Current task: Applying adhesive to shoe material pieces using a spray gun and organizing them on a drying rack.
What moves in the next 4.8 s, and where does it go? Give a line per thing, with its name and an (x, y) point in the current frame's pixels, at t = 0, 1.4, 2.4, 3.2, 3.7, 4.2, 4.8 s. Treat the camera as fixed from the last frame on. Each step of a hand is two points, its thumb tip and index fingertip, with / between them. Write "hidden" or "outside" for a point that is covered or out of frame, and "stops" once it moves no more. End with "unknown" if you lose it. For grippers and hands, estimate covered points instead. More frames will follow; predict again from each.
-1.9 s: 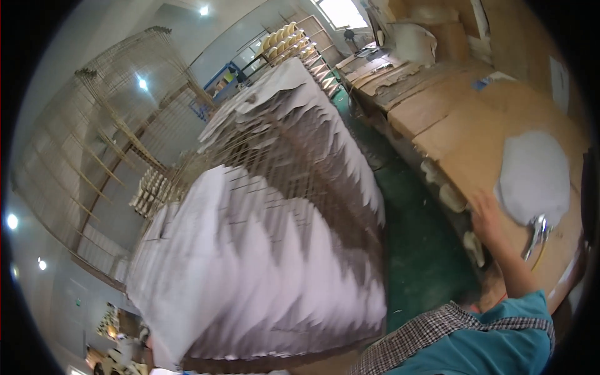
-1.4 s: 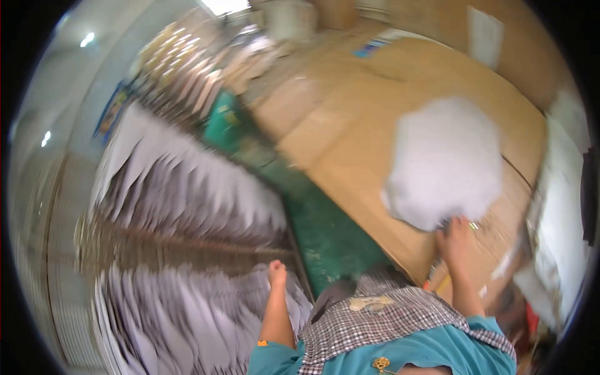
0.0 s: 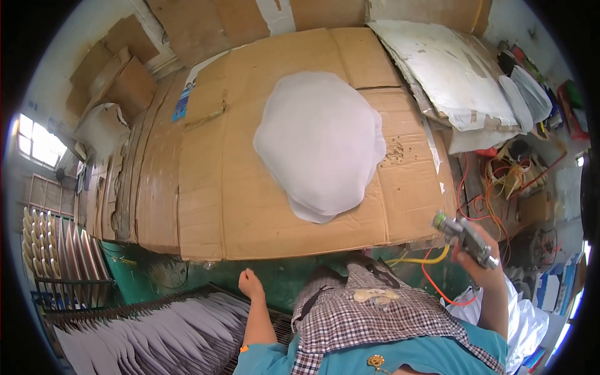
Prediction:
metal spray gun: (466, 240) (473, 261) (480, 231) (493, 196) (482, 210) (482, 234) (487, 259)
white-backed brown leather piece: (320, 142) (320, 142) (320, 142) (324, 139) (323, 147) (244, 241) (192, 324)
left hand: (248, 270)/(252, 276) (281, 283)/(282, 282) (264, 240)/(264, 238) (314, 201)/(309, 209) (289, 209)/(291, 205) (180, 236)/(185, 217) (183, 307)/(185, 287)
right hand: (458, 256)/(461, 223) (465, 277)/(472, 245) (475, 254)/(478, 219) (492, 216)/(491, 189) (486, 224)/(478, 196) (485, 253)/(480, 217) (484, 280)/(487, 245)

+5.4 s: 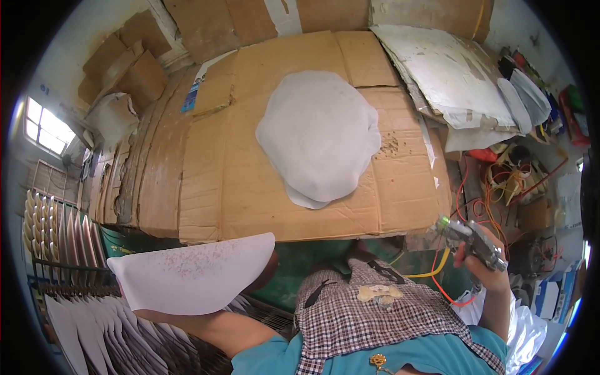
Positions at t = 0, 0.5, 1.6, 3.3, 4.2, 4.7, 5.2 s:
metal spray gun: (472, 242) (489, 221) (475, 254) (471, 223) (380, 160) stops
white-backed brown leather piece: (192, 274) (196, 275) (196, 269) (194, 269) (183, 244) hidden hidden
left hand: (172, 280)/(175, 261) (179, 276)/(183, 256) (165, 279)/(169, 256) (131, 277)/(135, 248) (91, 292)/(85, 280) unknown
right hand: (468, 260)/(468, 223) (484, 238)/(484, 214) (469, 273)/(468, 238) (466, 238)/(466, 204) (257, 172)/(249, 200) unknown

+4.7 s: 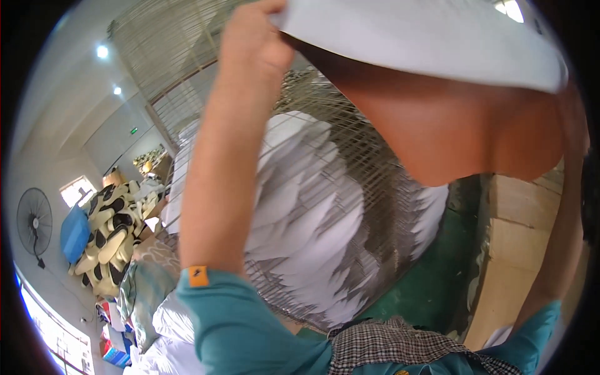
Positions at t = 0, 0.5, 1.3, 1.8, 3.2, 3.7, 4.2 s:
white-backed brown leather piece: (431, 80) (263, 88) (214, 128) stops
white fabric piece: (522, 362) (522, 362) (522, 362) (525, 362) (504, 298) (249, 112) (257, 159)
left hand: outside (156, 98)/(145, 93) (243, 225)/(245, 222) (389, 301)/(389, 301) (446, 214)/(451, 206) (147, 131)/(154, 127) (192, 284)/(193, 282)

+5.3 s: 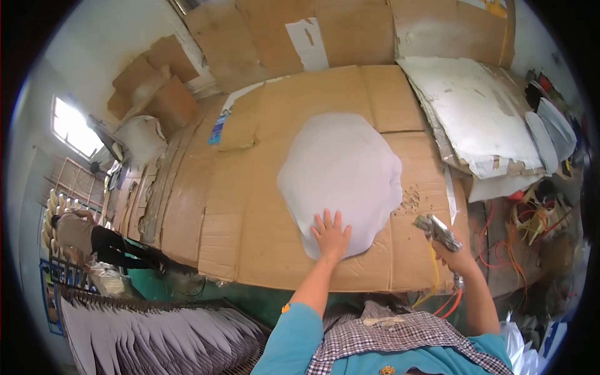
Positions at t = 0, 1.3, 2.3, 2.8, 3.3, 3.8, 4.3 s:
metal spray gun: (439, 232) (443, 321) (437, 317) (447, 293) (472, 295) (482, 307) (475, 295)
left hand: (348, 226)/(337, 211) (279, 313)/(279, 313) (285, 298)/(285, 296) (314, 250)/(310, 246) (328, 241)/(318, 240) (325, 240)/(323, 245) (326, 234)/(326, 234)
right hand: (434, 250)/(436, 228) (440, 324)/(456, 287) (438, 320)/(450, 283) (444, 301)/(452, 266) (466, 307)/(474, 271) (477, 320)/(484, 285) (472, 305)/(481, 270)

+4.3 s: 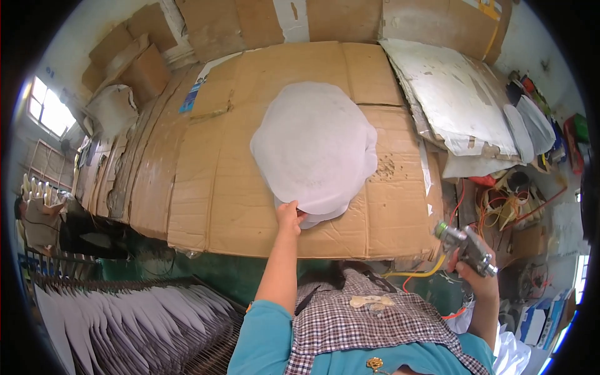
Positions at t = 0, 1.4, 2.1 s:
metal spray gun: (466, 247) (448, 284) (446, 247)
white-backed brown leather piece: (312, 148) (151, 282) (168, 295)
left hand: (299, 201)/(299, 202) (111, 285)/(102, 269) (111, 299)/(106, 274)
right hand: (459, 263)/(464, 230) (441, 300)/(448, 263) (434, 267)/(440, 236)

